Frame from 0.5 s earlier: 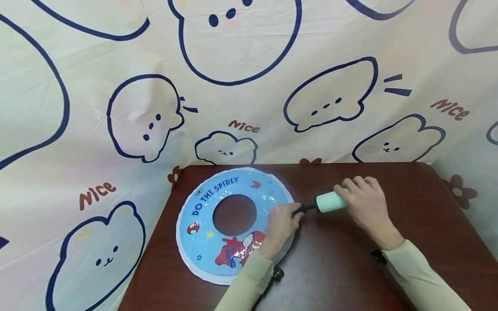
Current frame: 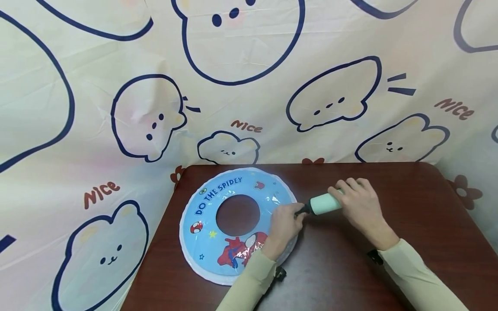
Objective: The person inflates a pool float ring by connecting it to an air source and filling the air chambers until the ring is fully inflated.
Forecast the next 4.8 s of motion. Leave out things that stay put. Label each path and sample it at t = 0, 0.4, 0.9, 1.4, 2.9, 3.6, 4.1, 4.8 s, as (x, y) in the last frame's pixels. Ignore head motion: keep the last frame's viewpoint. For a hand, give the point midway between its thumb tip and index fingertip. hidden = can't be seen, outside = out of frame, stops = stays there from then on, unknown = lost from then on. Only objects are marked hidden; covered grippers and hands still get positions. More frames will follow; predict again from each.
mint green hand air pump: (327, 203) (340, 200) (366, 195) (342, 202) (361, 195) (328, 204) (339, 199) (368, 191)
right hand: (332, 193) (348, 192) (375, 186) (347, 192) (370, 183) (329, 194) (346, 189) (379, 182)

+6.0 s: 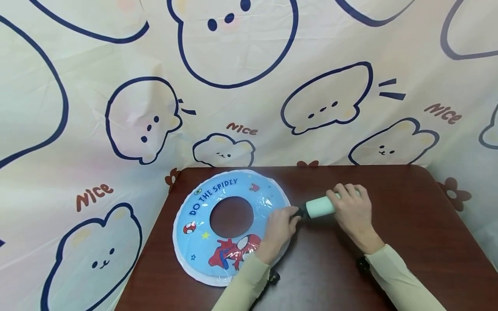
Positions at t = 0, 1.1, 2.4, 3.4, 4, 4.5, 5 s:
mint green hand air pump: (323, 206) (342, 199) (349, 196) (325, 203) (329, 202) (347, 194) (360, 193)
right hand: (329, 196) (351, 186) (361, 184) (326, 194) (334, 193) (356, 185) (372, 181)

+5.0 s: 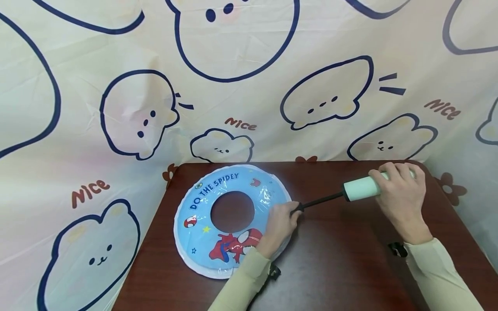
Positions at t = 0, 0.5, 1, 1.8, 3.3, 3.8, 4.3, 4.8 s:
mint green hand air pump: (359, 189) (333, 200) (322, 203) (362, 196) (344, 202) (363, 197) (334, 202) (325, 205)
right hand: (371, 178) (338, 193) (328, 198) (372, 192) (353, 192) (372, 188) (338, 195) (329, 198)

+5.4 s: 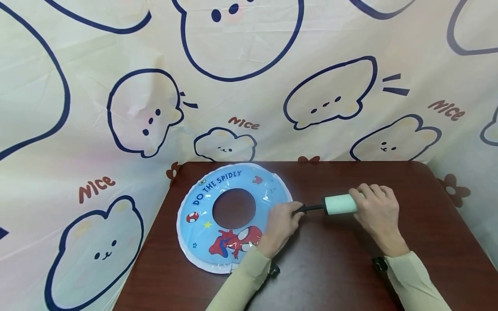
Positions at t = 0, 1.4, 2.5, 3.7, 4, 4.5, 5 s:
mint green hand air pump: (342, 204) (326, 204) (364, 200) (334, 202) (346, 203) (365, 201) (339, 204)
right hand: (349, 197) (331, 197) (375, 192) (340, 195) (355, 193) (375, 193) (344, 197)

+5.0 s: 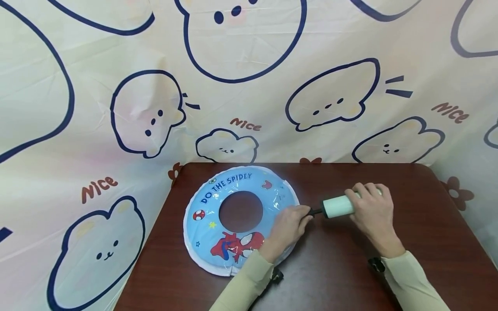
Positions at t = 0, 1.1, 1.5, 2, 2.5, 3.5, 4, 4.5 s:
mint green hand air pump: (341, 206) (369, 198) (342, 205) (329, 207) (343, 201) (346, 203) (333, 208) (327, 210)
right hand: (346, 199) (380, 191) (348, 198) (333, 200) (350, 193) (356, 197) (337, 203) (332, 204)

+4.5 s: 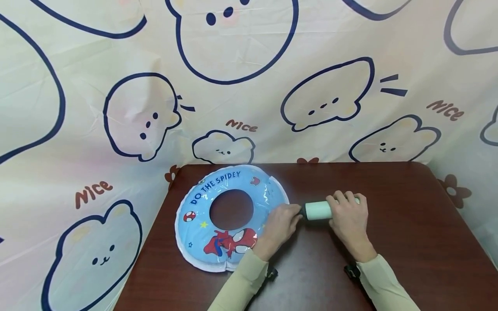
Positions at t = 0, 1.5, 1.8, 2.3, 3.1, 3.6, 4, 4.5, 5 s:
mint green hand air pump: (324, 210) (349, 205) (328, 209) (328, 209) (357, 202) (333, 208) (326, 210) (335, 205) (363, 200)
right hand: (329, 204) (360, 197) (335, 204) (334, 203) (369, 196) (339, 202) (329, 205) (343, 198) (372, 193)

